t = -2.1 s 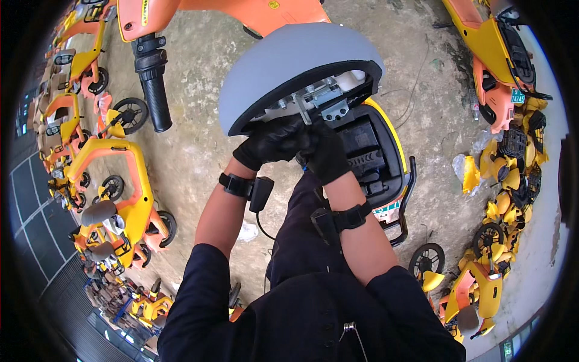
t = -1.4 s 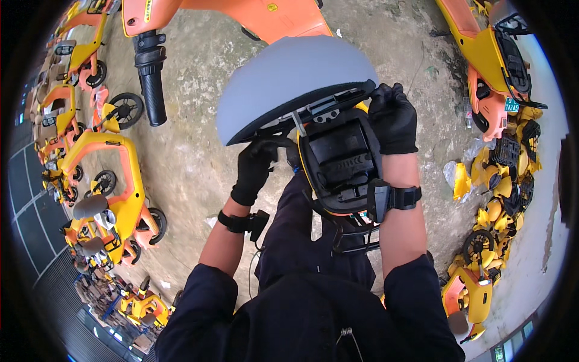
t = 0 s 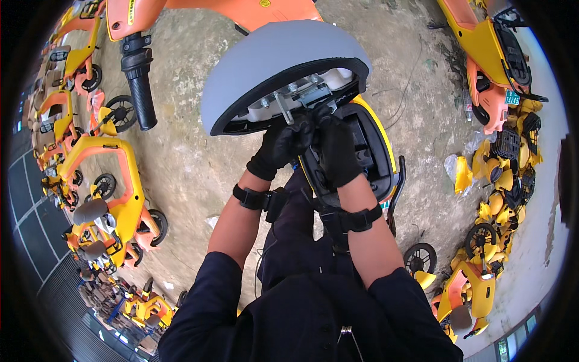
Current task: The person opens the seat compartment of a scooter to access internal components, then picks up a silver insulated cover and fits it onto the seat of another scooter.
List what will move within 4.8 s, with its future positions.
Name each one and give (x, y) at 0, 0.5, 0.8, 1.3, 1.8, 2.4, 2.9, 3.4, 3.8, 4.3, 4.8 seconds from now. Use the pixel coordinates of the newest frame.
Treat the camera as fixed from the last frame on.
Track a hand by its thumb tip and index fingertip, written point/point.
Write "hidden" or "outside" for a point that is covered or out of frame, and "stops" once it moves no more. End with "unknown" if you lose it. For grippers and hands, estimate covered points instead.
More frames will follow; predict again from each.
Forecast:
black drawstring cord: (309, 116) (307, 123) (304, 123) (317, 122) (317, 117) (314, 121) (311, 133) (307, 132) (311, 123) (305, 125) (300, 129)
left hand: (301, 124)/(314, 117) (304, 138)/(310, 125) (302, 128)/(309, 119) (311, 131)/(319, 121) (285, 145)/(287, 130) (294, 141)/(298, 132) (279, 171)/(294, 159) (305, 146)/(315, 130) (306, 143)/(312, 123) (306, 152)/(308, 125) (303, 148)/(305, 125)
right hand: (312, 119)/(308, 120) (315, 143)/(313, 133) (318, 138)/(311, 127) (346, 119)/(341, 100) (367, 106)/(357, 99) (340, 132)/(329, 115) (368, 118)/(351, 105) (329, 165)/(319, 157) (309, 128)/(305, 123) (315, 140)/(306, 132) (309, 158)/(300, 140)

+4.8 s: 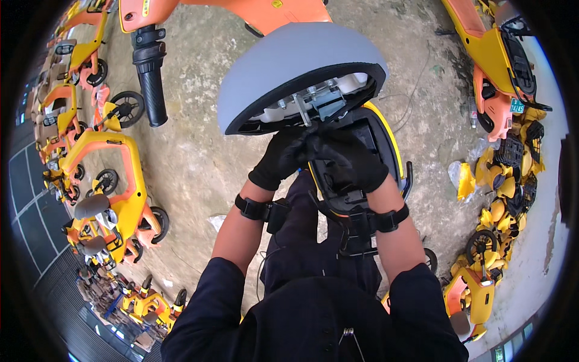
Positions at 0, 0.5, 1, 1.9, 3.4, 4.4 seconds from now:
scooter seat with grey-silver cover: (301, 69) (301, 69) (301, 69) (310, 64) (317, 64) (311, 65)
black drawstring cord: (313, 131) (320, 133) (303, 142) (362, 106) (382, 96) (383, 94)
left hand: (315, 150)/(318, 127) (323, 150)/(323, 132) (262, 160)/(266, 153) (336, 103)/(345, 106) (365, 105)/(374, 102) (385, 99)/(382, 97)
right hand: (322, 161)/(313, 142) (336, 156)/(335, 135) (394, 101)/(386, 91) (394, 106)/(390, 104) (396, 93)/(390, 84) (374, 93)/(386, 90)

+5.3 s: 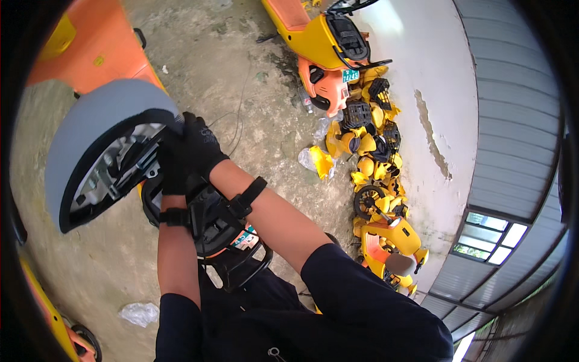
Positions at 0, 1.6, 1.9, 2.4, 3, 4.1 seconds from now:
scooter seat with grey-silver cover: (109, 140) (121, 123) (127, 124) (117, 139) (109, 142) (116, 126)
black drawstring cord: hidden (193, 123) (196, 125) (189, 132) (180, 141) (193, 117)
left hand: (185, 138)/(180, 131) (203, 132)/(199, 126) (202, 135)/(199, 130) (193, 130)/(190, 128) (203, 155)/(200, 148) (195, 136)/(196, 130)
right hand: (165, 136)/(183, 120) (183, 117)/(188, 100) (185, 118)/(190, 103) (176, 129)/(178, 105) (188, 140)/(185, 110) (188, 126)/(193, 102)

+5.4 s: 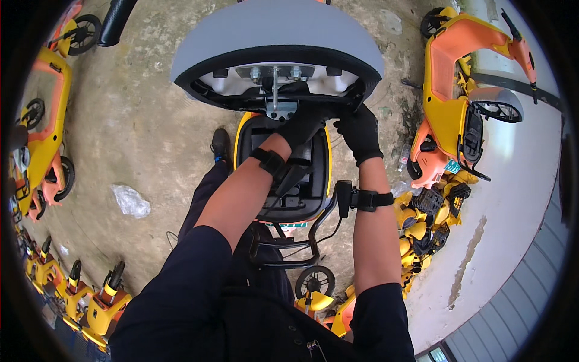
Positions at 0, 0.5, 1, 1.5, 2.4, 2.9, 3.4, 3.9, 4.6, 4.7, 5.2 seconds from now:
scooter seat with grey-silver cover: (278, 49) (277, 50) (284, 52) (283, 54) (283, 50) (288, 48) (277, 150) (280, 41) (276, 60) (277, 53) (275, 50)
black drawstring cord: (339, 110) (341, 111) (336, 116) (346, 113) (339, 112) (331, 117) (327, 122) (323, 127) (301, 118) (308, 118) (282, 133)
left hand: (335, 110)/(337, 110) (336, 117)/(338, 108) (334, 114)/(337, 117) (342, 116)/(344, 114) (327, 114)/(328, 115) (319, 122)/(321, 123) (306, 121)/(312, 118) (333, 98)/(339, 98) (253, 94)/(261, 93) (245, 89)/(256, 92) (275, 155)/(284, 149)
right hand: (343, 109)/(341, 110) (345, 108)/(346, 108) (348, 109)/(346, 107) (347, 112)/(347, 112) (349, 112)/(347, 110) (334, 112)/(332, 119) (328, 165)/(334, 152) (310, 155)/(310, 148) (311, 133)/(311, 122) (313, 133)/(313, 124) (304, 137)/(306, 132)

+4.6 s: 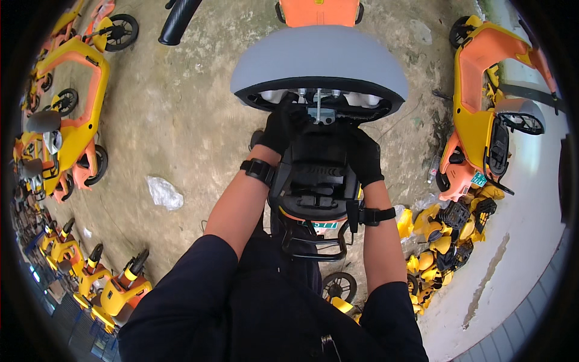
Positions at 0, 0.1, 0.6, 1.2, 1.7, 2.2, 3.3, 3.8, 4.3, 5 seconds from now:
black drawstring cord: (339, 125) (345, 125) (321, 138) (321, 126) (325, 127) (302, 137) (311, 127) (320, 126) stops
left hand: (296, 100)/(304, 99) (289, 95)/(298, 98) (314, 157)/(323, 152) (345, 167)/(350, 156) (316, 131)/(323, 131) (272, 153)/(283, 148) (299, 146)/(304, 130) (318, 130)/(326, 123) (314, 127)/(320, 131) (315, 142)/(320, 134)
right hand: (348, 139)/(348, 128) (350, 139)/(350, 130) (341, 143)/(343, 138) (317, 134)/(321, 128) (307, 147)/(313, 135) (324, 141)/(325, 131) (331, 138)/(328, 134) (326, 138)/(326, 131) (318, 134)/(322, 129) (322, 139)/(322, 135)

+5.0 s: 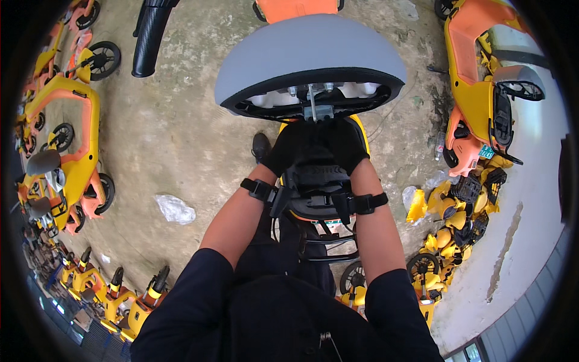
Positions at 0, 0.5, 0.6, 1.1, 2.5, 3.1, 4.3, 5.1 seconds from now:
black drawstring cord: (318, 125) (319, 132) (322, 134) (320, 127) (306, 130) (302, 134) (306, 134) (317, 137)
left hand: (314, 139)/(317, 130) (304, 136)/(305, 133) (310, 142)/(313, 135) (283, 142)/(287, 133) (291, 128)/(311, 127) (289, 133)/(310, 134) (304, 149)/(310, 128) (303, 140)/(317, 139)
right hand: (320, 137)/(319, 132) (331, 160)/(324, 145) (334, 155)/(329, 139) (367, 135)/(362, 129) (316, 137)/(301, 129) (314, 148)/(309, 137) (301, 154)/(300, 138) (330, 152)/(343, 134)

